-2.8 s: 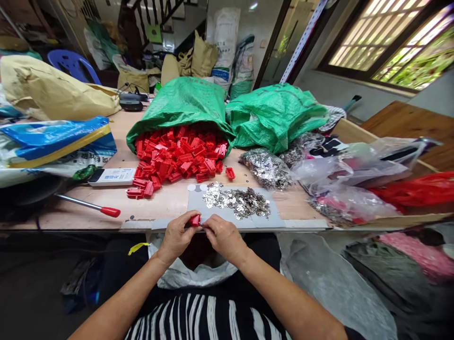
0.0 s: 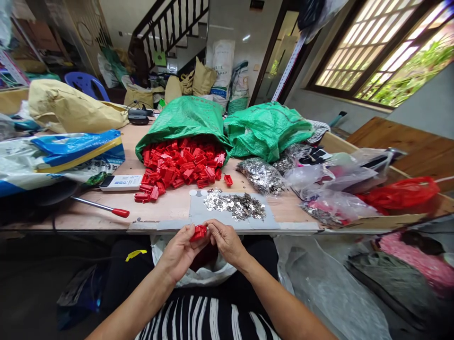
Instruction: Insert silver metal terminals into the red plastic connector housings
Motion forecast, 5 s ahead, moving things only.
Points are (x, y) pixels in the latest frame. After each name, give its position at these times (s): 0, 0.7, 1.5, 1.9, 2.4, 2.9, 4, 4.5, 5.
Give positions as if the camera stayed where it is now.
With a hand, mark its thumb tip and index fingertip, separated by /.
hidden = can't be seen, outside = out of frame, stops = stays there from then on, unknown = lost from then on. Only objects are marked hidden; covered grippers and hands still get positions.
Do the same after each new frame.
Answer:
red plastic connector housing: (228, 179) (227, 180) (194, 230) (193, 231) (193, 232) (193, 233) (193, 233) (194, 234) (196, 236)
left hand: (196, 226)/(196, 231) (202, 249)/(204, 243) (199, 235)/(197, 227) (198, 236)/(196, 228) (199, 238)/(196, 230) (199, 239)/(197, 230) (198, 238)/(197, 231) (199, 239)/(198, 232) (200, 241)/(199, 233)
right hand: (209, 224)/(201, 228) (232, 184)/(229, 182) (213, 201)/(212, 203) (217, 187)/(221, 187) (211, 190)/(214, 188) (218, 194)/(218, 196) (210, 188)/(211, 189) (206, 189)/(205, 188) (211, 187)/(210, 186)

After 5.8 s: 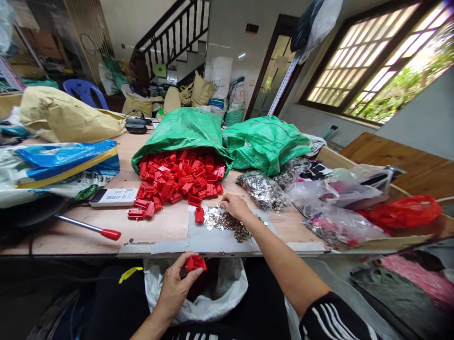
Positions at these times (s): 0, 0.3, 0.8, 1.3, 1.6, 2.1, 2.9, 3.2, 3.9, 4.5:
right hand: (222, 202)/(222, 203) (216, 207)/(218, 205) (217, 206)/(216, 204) (223, 212)/(222, 211) (224, 207)/(223, 206) (222, 207)/(221, 206) (219, 206)/(220, 206) (219, 204)/(220, 203) stops

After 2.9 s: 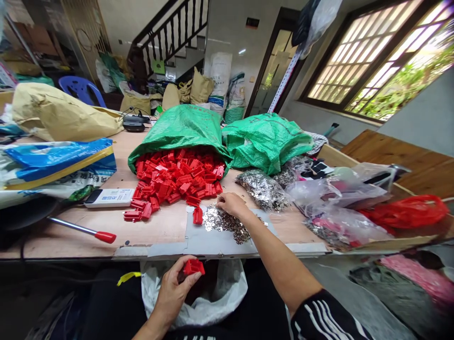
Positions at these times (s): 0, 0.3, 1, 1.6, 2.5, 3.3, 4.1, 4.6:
right hand: (218, 206)/(219, 206) (218, 204)/(219, 203) (220, 201)/(219, 201) (222, 204)/(219, 203) (228, 204)/(227, 205) (221, 203)/(221, 201) stops

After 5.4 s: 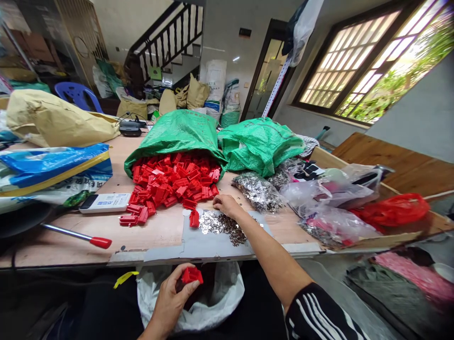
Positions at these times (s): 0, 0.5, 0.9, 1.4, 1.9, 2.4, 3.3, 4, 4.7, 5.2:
right hand: (216, 207)/(214, 207) (218, 206)/(215, 206) (218, 207)/(216, 206) (220, 209)/(220, 210) (220, 208)/(219, 208) (221, 205)/(219, 204) (222, 204)/(223, 204) (222, 206)/(219, 205) (222, 206)/(221, 205) (224, 206)/(224, 205)

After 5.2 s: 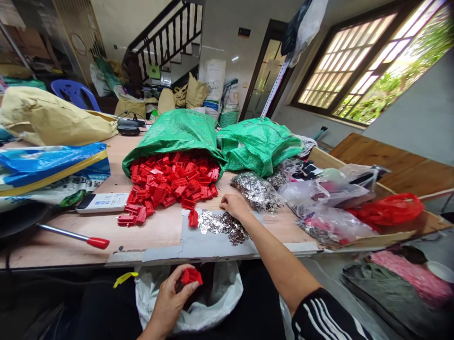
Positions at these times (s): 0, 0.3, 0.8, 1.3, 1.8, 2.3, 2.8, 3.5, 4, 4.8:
right hand: (223, 205)/(223, 204) (222, 206)/(222, 205) (222, 206)/(222, 205) (223, 206)/(223, 204) (223, 206)/(223, 206) (221, 206)/(221, 205) (214, 216)/(203, 211) (217, 224)/(204, 217) (216, 223)/(206, 223) (216, 222)/(205, 219)

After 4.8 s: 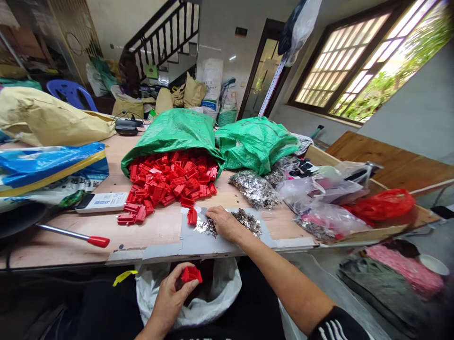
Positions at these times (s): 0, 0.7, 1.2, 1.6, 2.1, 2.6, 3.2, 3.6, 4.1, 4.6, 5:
left hand: (197, 278)/(195, 269) (197, 281)/(195, 270) (197, 282)/(194, 270) (198, 282)/(195, 270) (195, 276)/(193, 263) (189, 278)/(187, 261) (188, 277)/(186, 261) (191, 279)/(188, 263) (192, 280)/(190, 265) stops
right hand: (215, 219)/(204, 216) (231, 214)/(220, 210) (233, 218)/(221, 216) (225, 229)/(221, 227) (221, 233)/(219, 231) (213, 233)/(213, 232) (227, 224)/(225, 225) (228, 233)/(225, 232) (228, 228)/(224, 226) (231, 225)/(227, 224) (225, 221)/(224, 223)

